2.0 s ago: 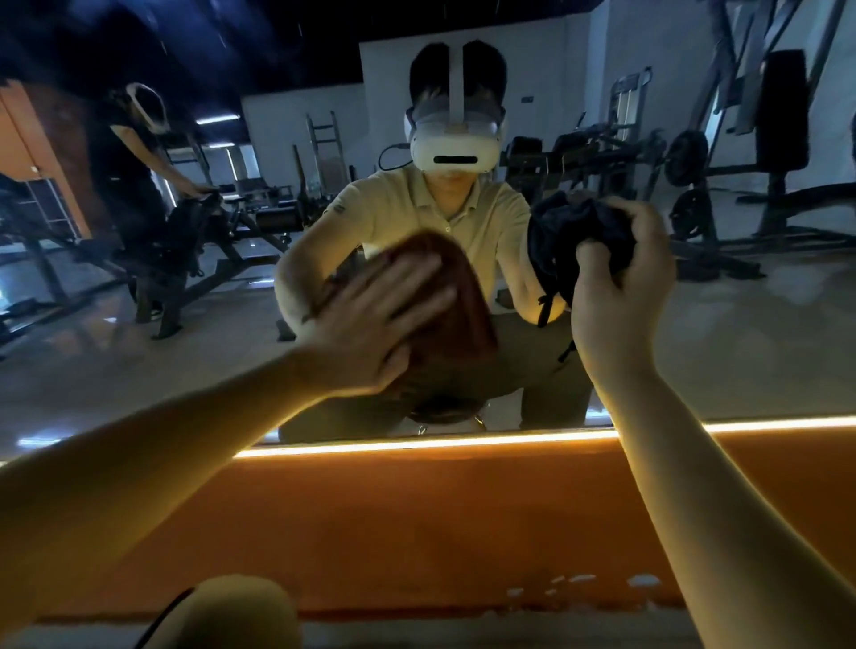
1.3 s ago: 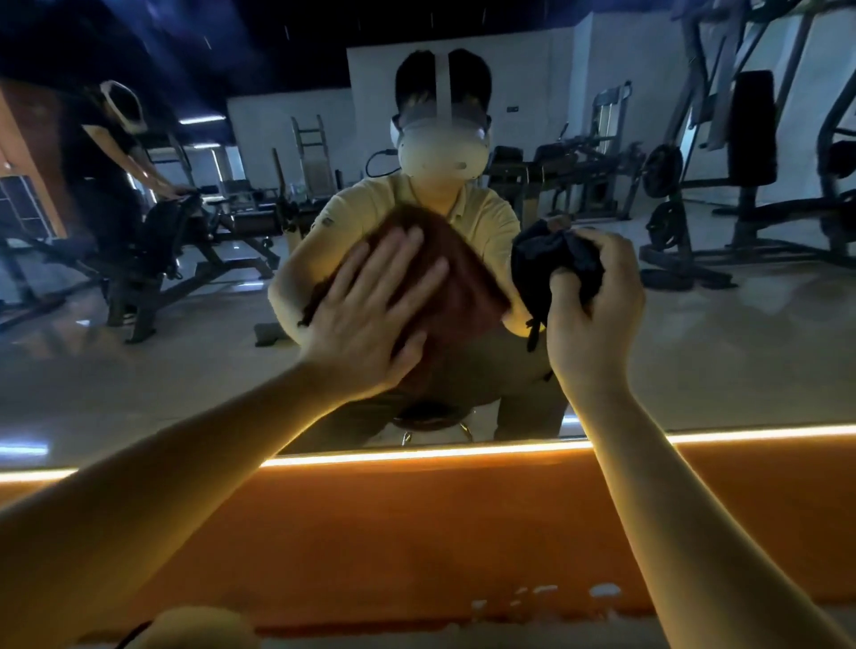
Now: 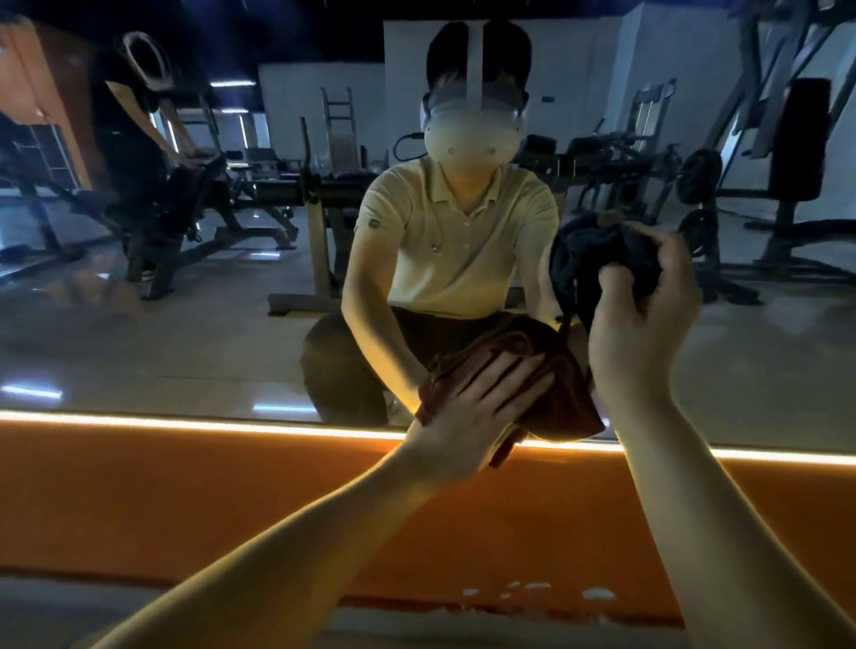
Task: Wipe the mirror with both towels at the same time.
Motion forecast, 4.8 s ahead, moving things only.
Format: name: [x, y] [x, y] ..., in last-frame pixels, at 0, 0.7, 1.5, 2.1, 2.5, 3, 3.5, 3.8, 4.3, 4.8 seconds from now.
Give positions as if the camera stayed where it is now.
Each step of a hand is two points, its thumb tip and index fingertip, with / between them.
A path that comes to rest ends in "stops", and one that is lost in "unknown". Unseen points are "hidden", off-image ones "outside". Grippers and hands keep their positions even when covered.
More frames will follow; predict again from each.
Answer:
reddish-brown towel: [524, 388] [316, 393] [338, 431] [230, 415] [369, 406] [537, 395] [564, 440] [618, 248] [612, 357] [613, 450]
dark navy towel: [605, 268] [514, 260] [472, 271] [470, 285] [491, 284] [752, 293] [792, 260] [800, 255] [813, 255] [842, 250]
left hand: [508, 421]/[535, 370] [316, 401]/[306, 367] [338, 440]/[346, 424] [259, 434]/[263, 394] unknown
right hand: [618, 266]/[621, 242] [521, 261]/[524, 232] [471, 269]/[479, 242] [471, 288]/[482, 259] [492, 285]/[498, 254] [752, 282]/[756, 261] [810, 251]/[812, 228] [818, 248]/[826, 222] [831, 247]/[837, 219] outside

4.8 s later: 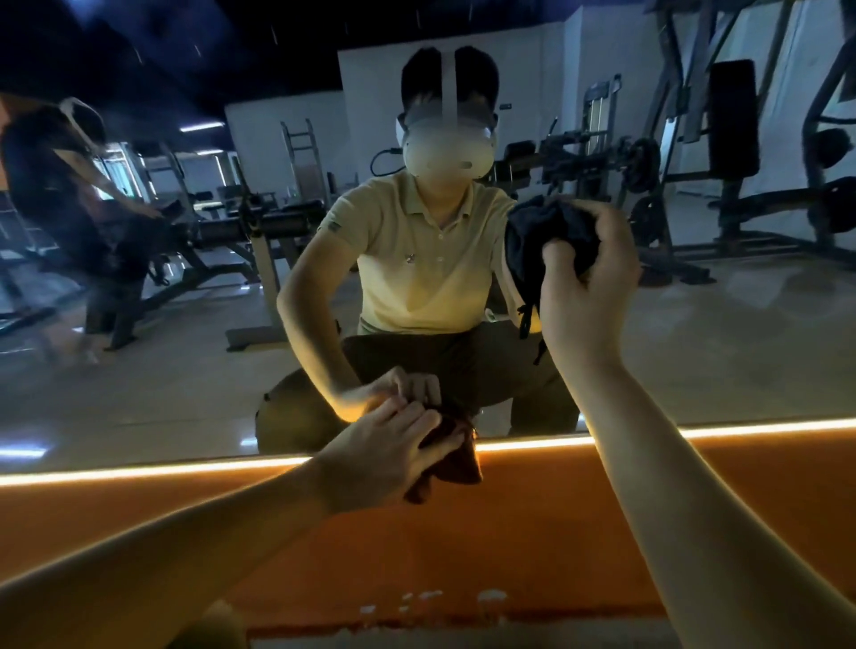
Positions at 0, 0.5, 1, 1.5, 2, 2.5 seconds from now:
reddish-brown towel: [441, 452] [492, 408] [325, 406] [362, 451] [389, 402] [420, 346]
dark navy towel: [552, 248] [607, 244] [573, 239] [540, 249] [549, 253] [559, 256]
left hand: [423, 465]/[456, 424] [474, 430]/[498, 379] [319, 426]/[319, 373] [351, 471]/[388, 424] unknown
right hand: [559, 240]/[560, 220] [616, 241]/[623, 218] [583, 236]/[586, 215] [545, 247]/[547, 225] unknown

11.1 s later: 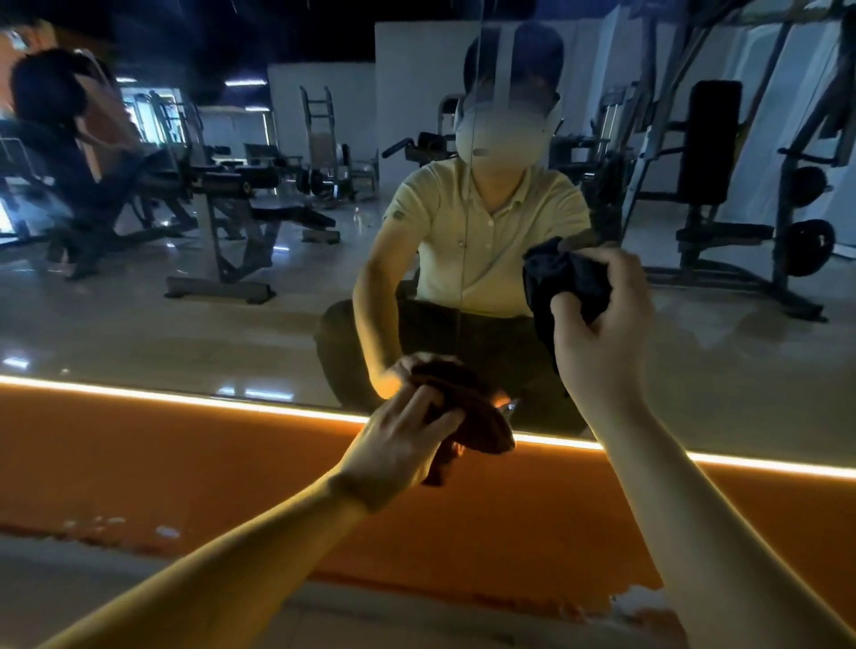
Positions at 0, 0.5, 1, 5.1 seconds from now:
dark navy towel: [567, 288] [627, 284] [632, 291] outside
right hand: [568, 289]/[576, 263] [629, 286]/[642, 260] [631, 295]/[648, 268] outside

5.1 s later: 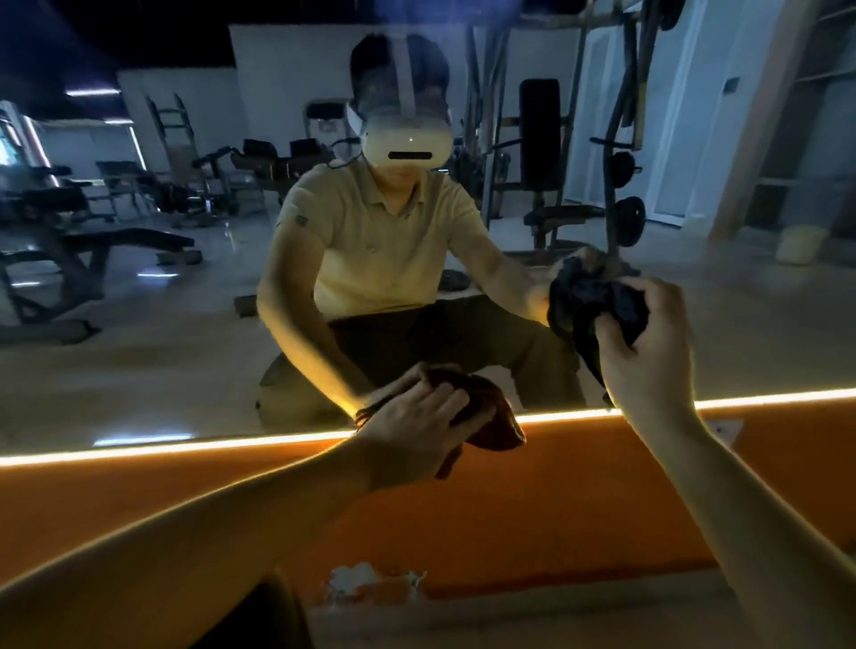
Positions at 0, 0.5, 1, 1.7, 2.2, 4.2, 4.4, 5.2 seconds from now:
reddish-brown towel: hidden hidden [581, 211] [597, 220] [633, 243] hidden [805, 233] outside
dark navy towel: [605, 313] [647, 234] [729, 236] [770, 231] [798, 231] outside outside outside
right hand: [601, 315]/[621, 282] [649, 229]/[665, 203] [735, 234]/[755, 206] [776, 228]/[793, 202] [805, 228]/[818, 202] outside outside outside

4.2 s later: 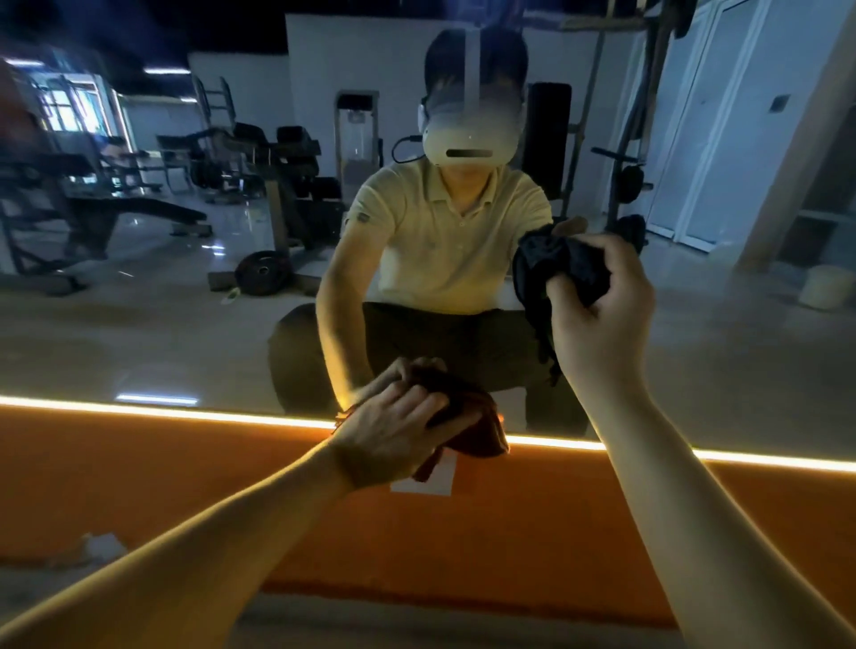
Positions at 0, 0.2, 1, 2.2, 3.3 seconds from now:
reddish-brown towel: hidden [438, 257] [546, 298] [419, 297] [531, 308]
dark navy towel: [562, 277] [580, 272] [684, 267] [673, 266] [727, 268]
right hand: [561, 271]/[570, 246] [580, 265]/[589, 242] [688, 259]/[695, 242] [672, 262]/[679, 240] [737, 262]/[741, 234]

